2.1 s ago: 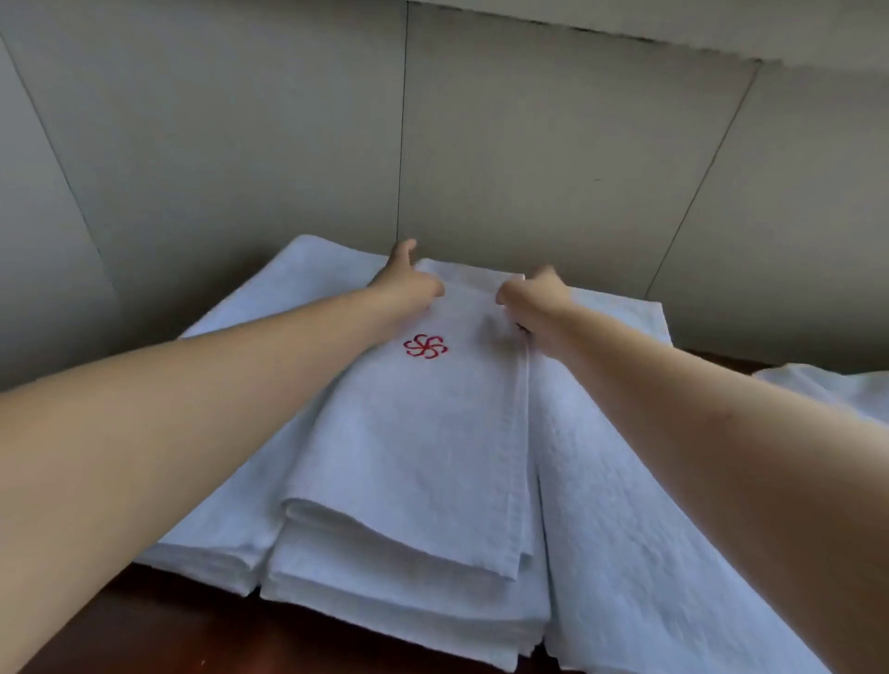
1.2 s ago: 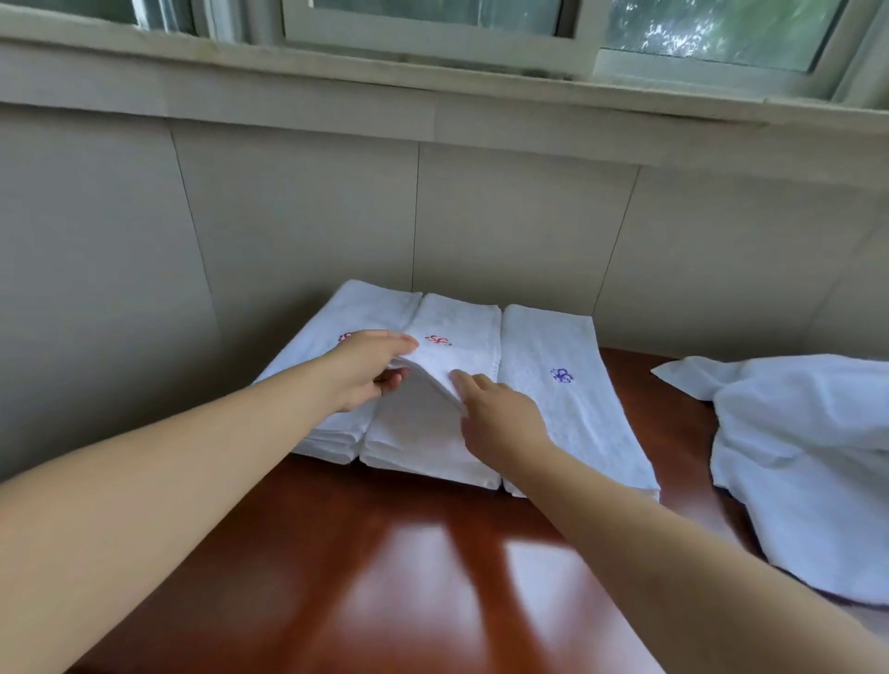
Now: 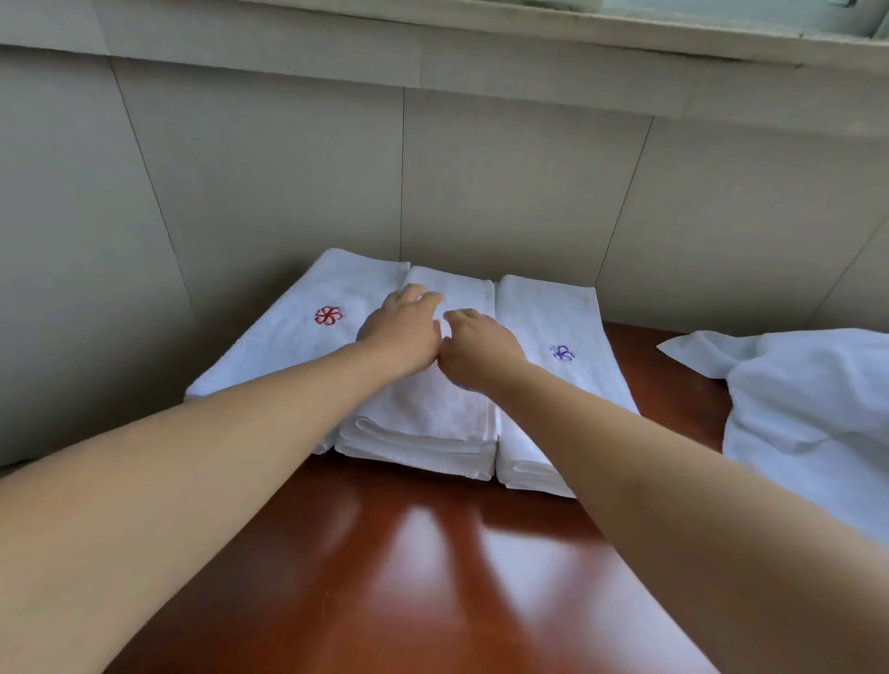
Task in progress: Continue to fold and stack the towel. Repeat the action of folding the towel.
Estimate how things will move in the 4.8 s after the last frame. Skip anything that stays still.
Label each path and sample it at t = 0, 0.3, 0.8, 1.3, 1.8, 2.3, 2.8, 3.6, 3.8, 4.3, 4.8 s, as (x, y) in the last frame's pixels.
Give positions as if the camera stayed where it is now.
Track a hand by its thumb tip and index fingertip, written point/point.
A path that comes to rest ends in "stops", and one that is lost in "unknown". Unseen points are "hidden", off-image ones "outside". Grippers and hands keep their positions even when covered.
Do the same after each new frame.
white towel with purple flower: hidden hidden hidden outside outside outside outside outside (735, 536) (703, 556) (690, 545)
left hand: (433, 319)/(437, 292) (425, 352)/(428, 328) (432, 405)/(435, 377) (615, 421)/(614, 373) (836, 462)/(820, 419) outside outside (823, 229)/(809, 249) (559, 422)/(556, 427) (548, 508)/(565, 466) (566, 607)/(614, 585)
right hand: (450, 342)/(449, 325) (440, 361)/(447, 343) (447, 418)/(452, 387) (634, 430)/(643, 382) outside outside outside outside (757, 494)/(760, 504) (758, 516)/(721, 482) (766, 506)/(745, 451)

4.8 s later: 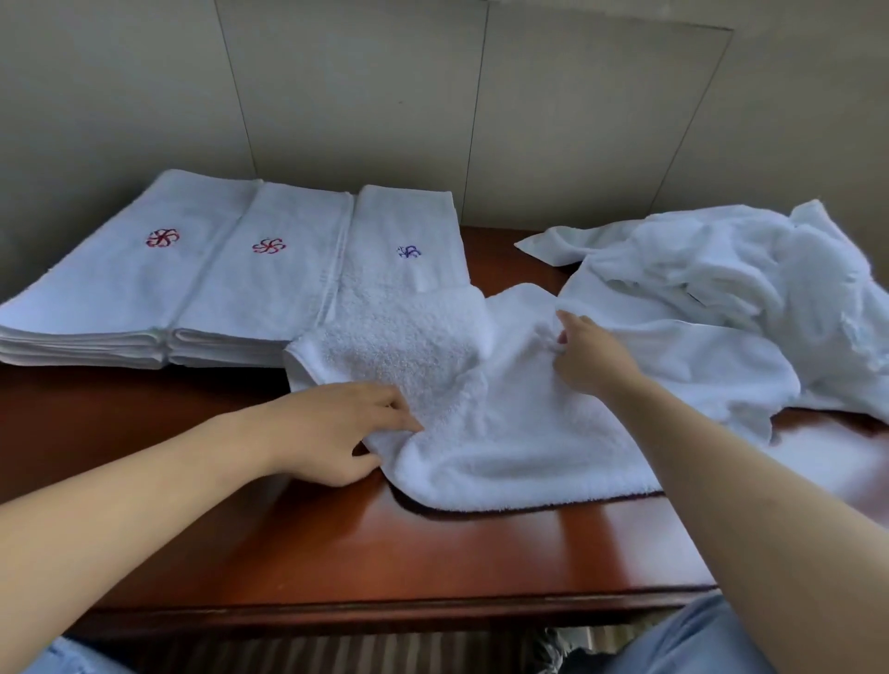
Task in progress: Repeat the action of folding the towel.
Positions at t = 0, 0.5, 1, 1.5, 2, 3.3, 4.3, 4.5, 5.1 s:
white towel with purple flower: (514, 396) (518, 362) (468, 360) (461, 367) (458, 373) (460, 336) (439, 276) (438, 270) (443, 243)
left hand: (382, 449)/(426, 427) (326, 311)/(355, 309) (246, 268)/(279, 258) (253, 270)/(282, 274) (274, 278)/(288, 281) (185, 224)/(172, 212) outside (116, 30)/outside outside
right hand: (569, 354)/(560, 315) (613, 277)/(611, 272) (547, 300)/(541, 284) (539, 362)/(528, 359) (550, 379)/(557, 375) (689, 213)/(683, 189) (791, 109)/(763, 91) (802, 93)/(806, 65) outside

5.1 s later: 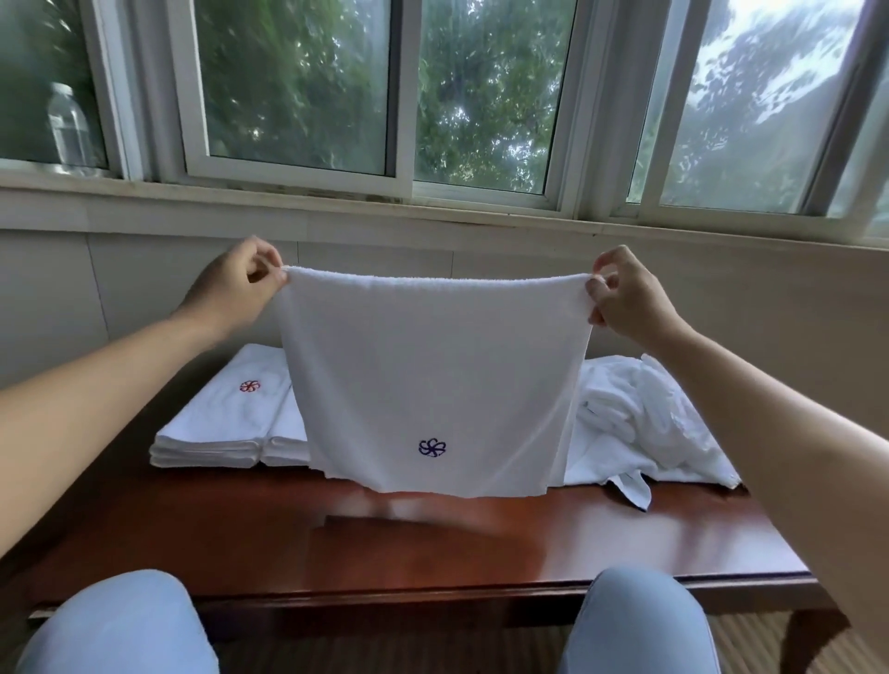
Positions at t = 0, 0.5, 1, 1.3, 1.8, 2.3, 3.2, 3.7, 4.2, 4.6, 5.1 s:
white towel with purple flower: (435, 378) (421, 411) (411, 465) (412, 465) (416, 464) (416, 465) (412, 436) (419, 433) (430, 340) (413, 443) (402, 490)
left hand: (283, 271)/(280, 269) (338, 358)/(323, 302) (328, 495)/(309, 471) (329, 507)/(309, 506) (325, 518)/(328, 514) (327, 535)/(331, 522) (315, 450)/(320, 437) (320, 416)/(318, 418) (292, 258)/(294, 263) (277, 300)/(277, 315) (308, 391)/(313, 394)
right hand: (598, 280)/(594, 273) (499, 364)/(512, 323) (495, 496)/(495, 482) (509, 509)/(535, 503) (538, 511)/(551, 512) (539, 524)/(541, 518) (541, 454)/(532, 438) (541, 429)/(546, 438) (574, 274)/(584, 296) (545, 313)/(562, 330) (495, 398)/(490, 399)

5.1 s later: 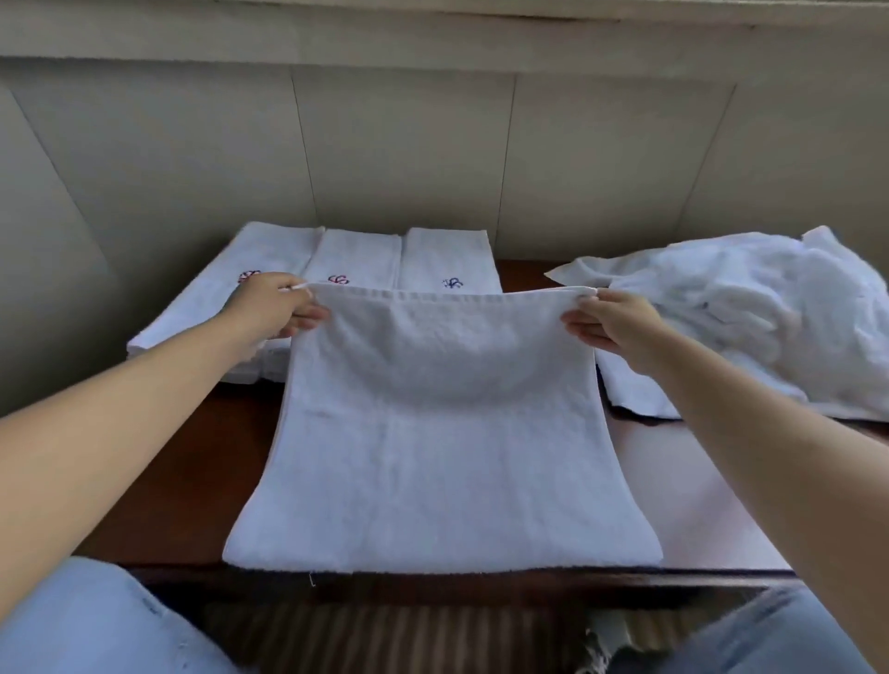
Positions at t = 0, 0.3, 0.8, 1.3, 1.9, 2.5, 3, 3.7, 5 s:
white towel with purple flower: (444, 424) (445, 426) (445, 499) (446, 495) (442, 462) (442, 462) (442, 462) (442, 462) (482, 468)
left hand: (310, 289)/(318, 294) (299, 310)/(303, 302) (263, 448)/(260, 461) (267, 540)/(251, 555) (439, 457)/(440, 418) (431, 430)/(437, 397) (431, 431)/(437, 394) (375, 437)/(367, 398) (588, 418)/(564, 411)
right hand: (579, 300)/(572, 301) (596, 315)/(589, 311) (635, 450)/(642, 460) (626, 536)/(638, 535) (455, 449)/(455, 422) (448, 428)/(451, 395) (448, 430)/(454, 395) (526, 432)/(538, 401) (600, 465)/(612, 428)

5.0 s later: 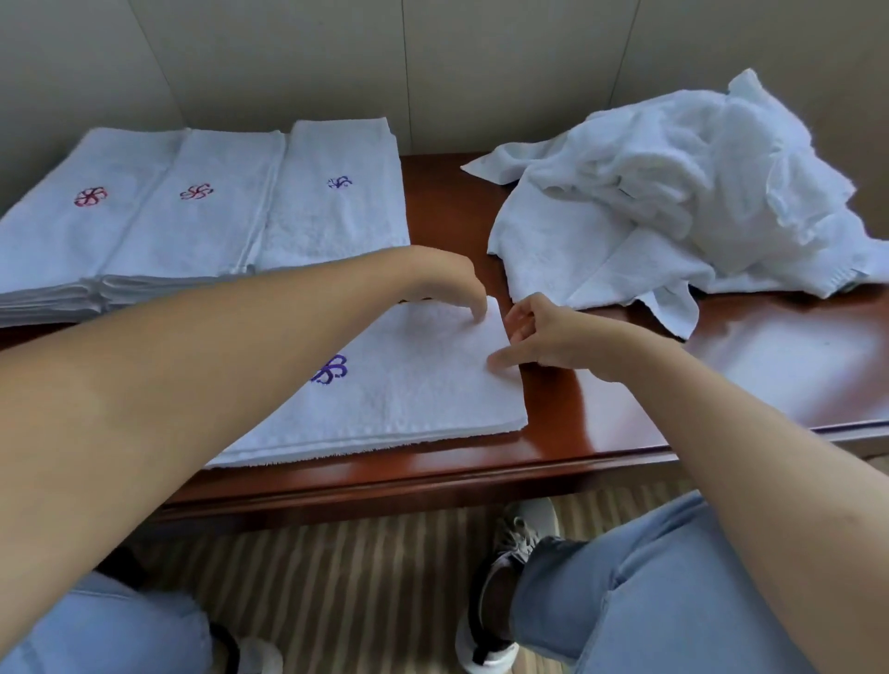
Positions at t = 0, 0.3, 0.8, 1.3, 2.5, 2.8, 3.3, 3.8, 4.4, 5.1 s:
white towel with purple flower: (354, 382) (330, 375) (219, 324) outside outside (53, 176) (99, 226) (66, 214) (106, 229) (64, 199)
left hand: (481, 318)/(459, 313) (473, 299)/(469, 290) (263, 89)/(251, 63) outside outside outside (107, 157)/(95, 117) (25, 187)/(26, 183) (91, 175)/(98, 159) (61, 242)/(74, 222)
right hand: (485, 364)/(507, 326) (480, 383)/(488, 377) (460, 201)/(476, 224) outside outside (88, 55)/(86, 30) (145, 154)/(138, 117) (81, 200)/(90, 185) (91, 183)/(119, 168) (65, 261)/(74, 236)

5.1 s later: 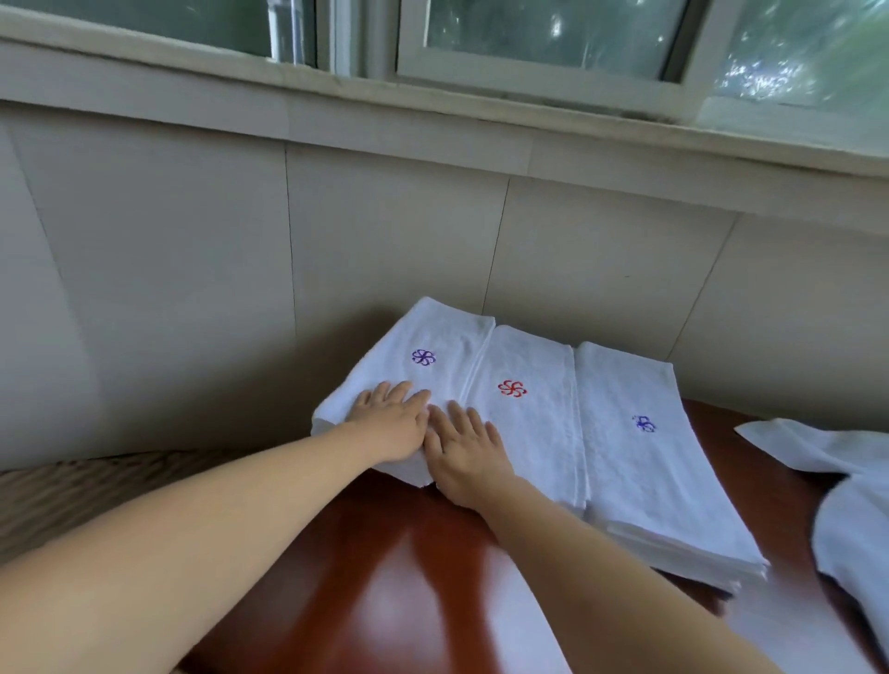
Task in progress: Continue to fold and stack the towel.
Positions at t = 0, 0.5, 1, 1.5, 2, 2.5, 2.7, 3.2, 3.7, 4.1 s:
white towel with purple flower: hidden hidden outside outside outside outside outside outside (870, 594) (876, 626)
left hand: (423, 408)/(426, 387) (629, 425)/(624, 366) outside outside outside outside outside (688, 593)/(683, 577) (742, 654)/(705, 585) (705, 647)/(704, 648)
right hand: (432, 433)/(432, 406) (642, 445)/(655, 394) outside outside outside outside outside (779, 616)/(748, 606) (861, 589)/outside (855, 614)/(878, 640)

